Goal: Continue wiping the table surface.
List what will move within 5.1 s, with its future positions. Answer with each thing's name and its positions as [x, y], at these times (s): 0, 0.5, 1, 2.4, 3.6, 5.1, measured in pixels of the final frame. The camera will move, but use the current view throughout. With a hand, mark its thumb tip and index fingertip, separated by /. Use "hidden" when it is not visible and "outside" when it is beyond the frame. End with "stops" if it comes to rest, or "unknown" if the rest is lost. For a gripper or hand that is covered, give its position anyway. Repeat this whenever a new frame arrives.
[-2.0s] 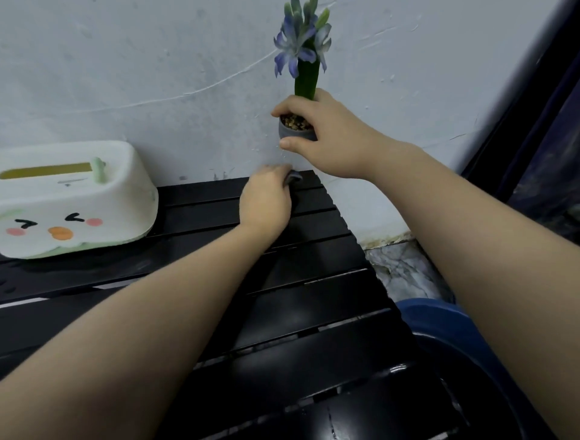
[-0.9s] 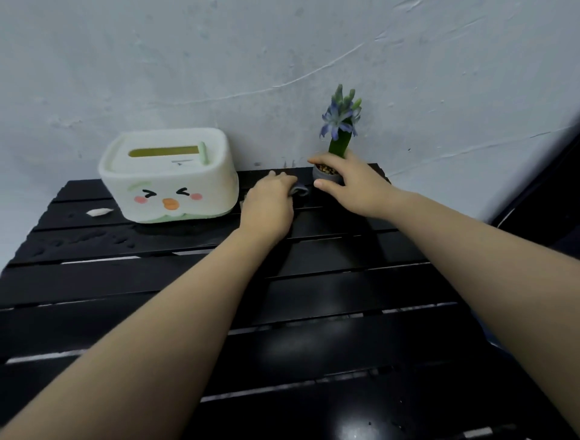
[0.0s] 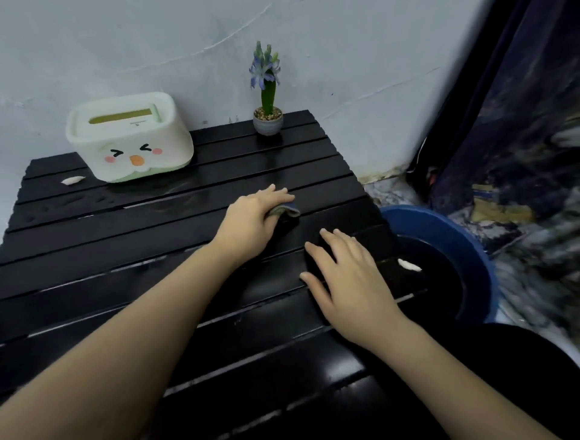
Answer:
dark blue cloth: [283, 212] [210, 261] [410, 234] [366, 194] [134, 328] [92, 364]
left hand: [275, 212]/[291, 195] [218, 267]/[202, 231] [407, 237]/[407, 206] [375, 176]/[387, 179] [133, 342]/[129, 305] [102, 412]/[97, 391]
right hand: [306, 273]/[311, 248] [351, 343]/[352, 311] [373, 366]/[373, 334] [373, 359]/[375, 337] [221, 293]/[223, 277] [176, 300]/[174, 287]

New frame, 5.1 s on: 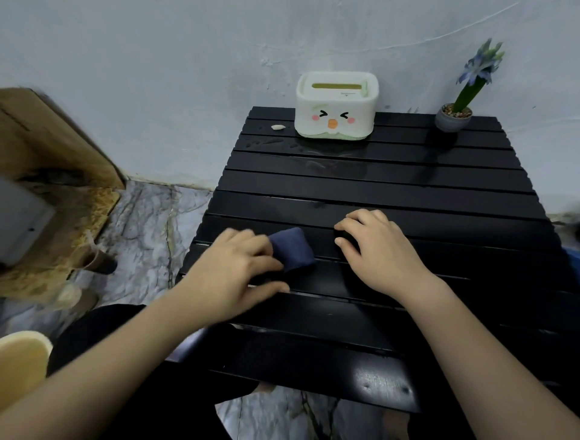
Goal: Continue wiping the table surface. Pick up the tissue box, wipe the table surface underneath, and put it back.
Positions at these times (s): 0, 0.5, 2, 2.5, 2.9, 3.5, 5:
white tissue box with cartoon face: [336, 106] [336, 106] [329, 102] [325, 101] [326, 108] [349, 72] [389, 47]
dark blue cloth: [286, 249] [290, 247] [263, 155] [266, 154] [261, 153] [258, 125] [335, 147]
left hand: [286, 282]/[281, 269] [300, 246]/[297, 215] [271, 161]/[265, 138] [270, 159]/[264, 136] [265, 155]/[264, 133] [263, 125]/[244, 114] [362, 128]/[356, 111]
right hand: [341, 236]/[337, 227] [339, 234]/[337, 226] [327, 122]/[347, 73] [326, 127]/[341, 77] [327, 133]/[344, 84] [345, 96]/[378, 51] [385, 69]/[424, 25]

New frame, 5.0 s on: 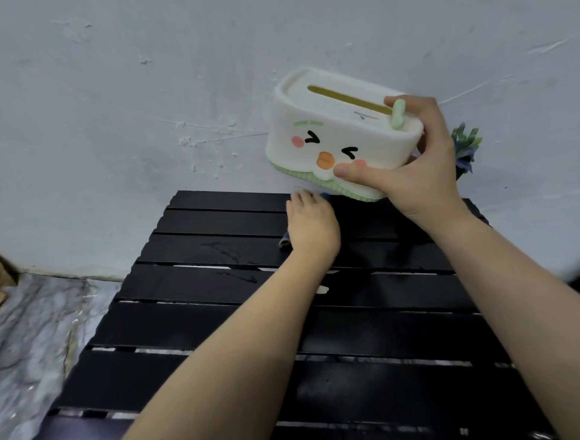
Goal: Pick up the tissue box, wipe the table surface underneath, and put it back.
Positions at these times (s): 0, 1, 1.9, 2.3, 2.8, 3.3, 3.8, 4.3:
white tissue box with cartoon face: [343, 134] [353, 128] [306, 159] [294, 184] [285, 179] [290, 170] [309, 164] [304, 201]
dark blue cloth: [286, 239] [404, 251] [286, 301] [193, 211] [206, 250] [222, 253] [302, 228] [232, 272]
left hand: [319, 217]/[309, 195] [394, 252]/[409, 240] [279, 303]/[296, 285] [190, 214]/[198, 198] [203, 252]/[216, 232] [218, 252]/[229, 233] [299, 231]/[312, 218] [238, 267]/[255, 250]
right hand: [341, 166]/[384, 108] [353, 157]/[397, 96] [307, 188]/[343, 128] [292, 211]/[328, 153] [283, 208]/[318, 150] [289, 197]/[328, 140] [311, 193]/[350, 136] [302, 232]/[338, 172]

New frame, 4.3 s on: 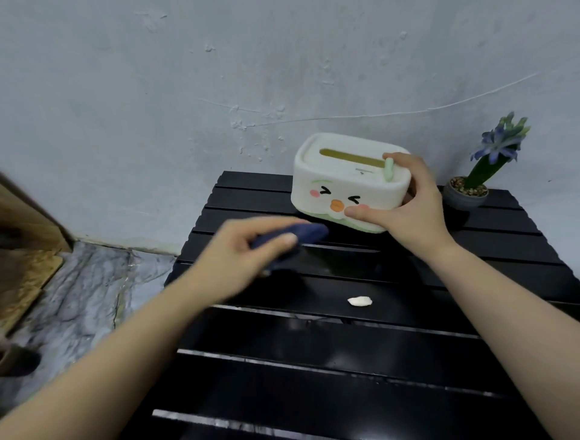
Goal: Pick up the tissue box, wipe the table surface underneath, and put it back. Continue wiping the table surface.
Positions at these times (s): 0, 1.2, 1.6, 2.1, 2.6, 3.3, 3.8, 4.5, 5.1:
white tissue box with cartoon face: [350, 182] [341, 190] stops
dark blue cloth: [288, 239] [322, 250] [366, 291] [413, 330] outside outside outside outside outside
left hand: [294, 235]/[309, 222] [318, 260]/[322, 237] [351, 302]/[353, 279] [419, 339]/[413, 309] outside/[381, 422] outside outside/[544, 411] outside outside
right hand: [348, 210]/[384, 156] outside/[529, 399] outside outside outside outside outside outside outside

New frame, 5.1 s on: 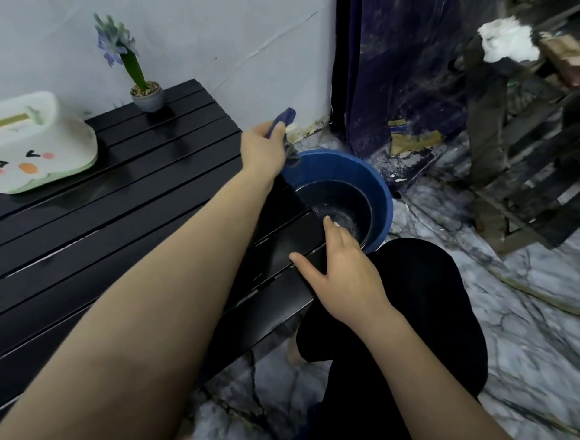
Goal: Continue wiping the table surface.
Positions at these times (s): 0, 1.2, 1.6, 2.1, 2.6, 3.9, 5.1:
dark blue cloth: [285, 132] [259, 193] [247, 172] [244, 288] [331, 206] [289, 142] [6, 421]
left hand: [279, 125]/[285, 124] [257, 200]/[256, 178] [252, 175]/[257, 161] [243, 313]/[254, 272] [329, 204]/[328, 197] [290, 130]/[298, 143] outside
right hand: [292, 251]/[328, 208] [290, 249]/[325, 209] [299, 245]/[325, 211] [327, 241]/[330, 215] [352, 249]/[350, 215] [308, 240]/[321, 210] [83, 357]/[85, 323]

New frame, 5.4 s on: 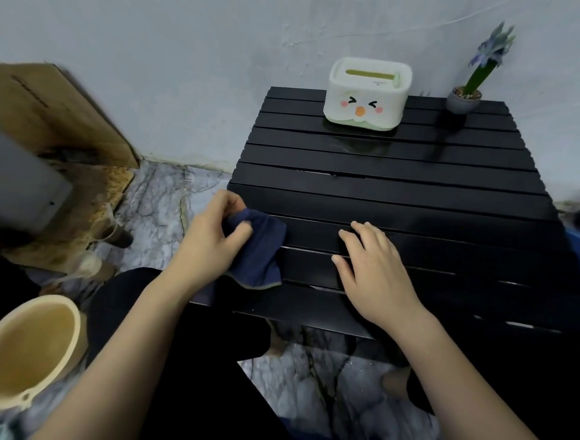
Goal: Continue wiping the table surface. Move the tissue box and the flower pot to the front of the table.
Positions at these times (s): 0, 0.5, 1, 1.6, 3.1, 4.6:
white tissue box with cartoon face: [367, 94] [367, 94] [367, 94] [367, 94] [348, 124] [340, 134]
dark blue cloth: [257, 245] [263, 279] [269, 278] [260, 283] [260, 283] hidden
left hand: [244, 225]/[243, 216] [245, 252]/[232, 228] [299, 270]/[280, 230] [320, 125]/[320, 109] [327, 161]/[314, 96] [435, 184]/[443, 165]
right hand: [339, 257]/[346, 236] [344, 257]/[346, 235] [342, 255]/[345, 233] [370, 141]/[390, 97] [365, 165]/[388, 91] [444, 111]/[456, 88]

